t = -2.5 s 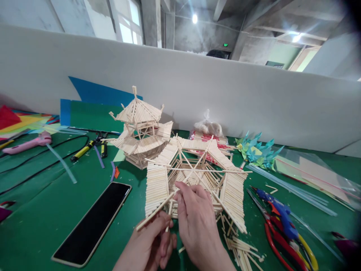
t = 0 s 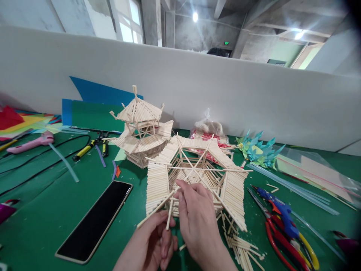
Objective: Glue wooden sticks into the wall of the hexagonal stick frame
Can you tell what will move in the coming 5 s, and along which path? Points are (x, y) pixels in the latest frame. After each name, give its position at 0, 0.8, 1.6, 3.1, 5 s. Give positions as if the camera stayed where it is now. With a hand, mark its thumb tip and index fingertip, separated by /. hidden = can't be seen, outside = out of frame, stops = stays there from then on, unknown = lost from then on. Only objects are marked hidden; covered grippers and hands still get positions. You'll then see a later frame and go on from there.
left hand: (170, 209)/(175, 225) (169, 210)/(176, 228) (172, 209)/(176, 226) (173, 207)/(176, 225) (160, 229)/(173, 251)
right hand: (183, 198)/(174, 183) (184, 199)/(174, 183) (183, 199)/(175, 183) (183, 200)/(174, 186) (230, 246)/(245, 225)

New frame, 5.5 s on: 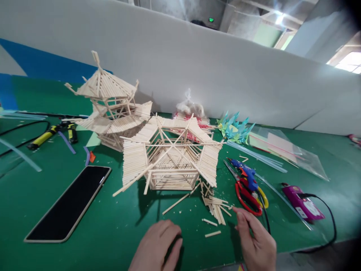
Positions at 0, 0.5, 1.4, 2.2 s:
long wooden stick: (176, 204) (185, 196) (171, 221) (178, 201)
left hand: (180, 238)/(184, 238) (178, 202)/(183, 207) (175, 213)/(172, 225) (172, 202)/(172, 210)
right hand: (238, 217)/(234, 211) (245, 221)/(242, 211) (168, 230)/(161, 247) (212, 191)/(210, 191)

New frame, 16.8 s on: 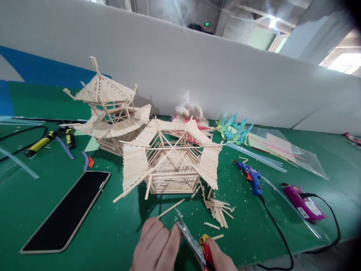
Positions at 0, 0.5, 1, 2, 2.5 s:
left hand: (174, 239)/(184, 230) (173, 231)/(180, 226) (176, 231)/(184, 238) (177, 232)/(187, 242) (174, 235)/(181, 244)

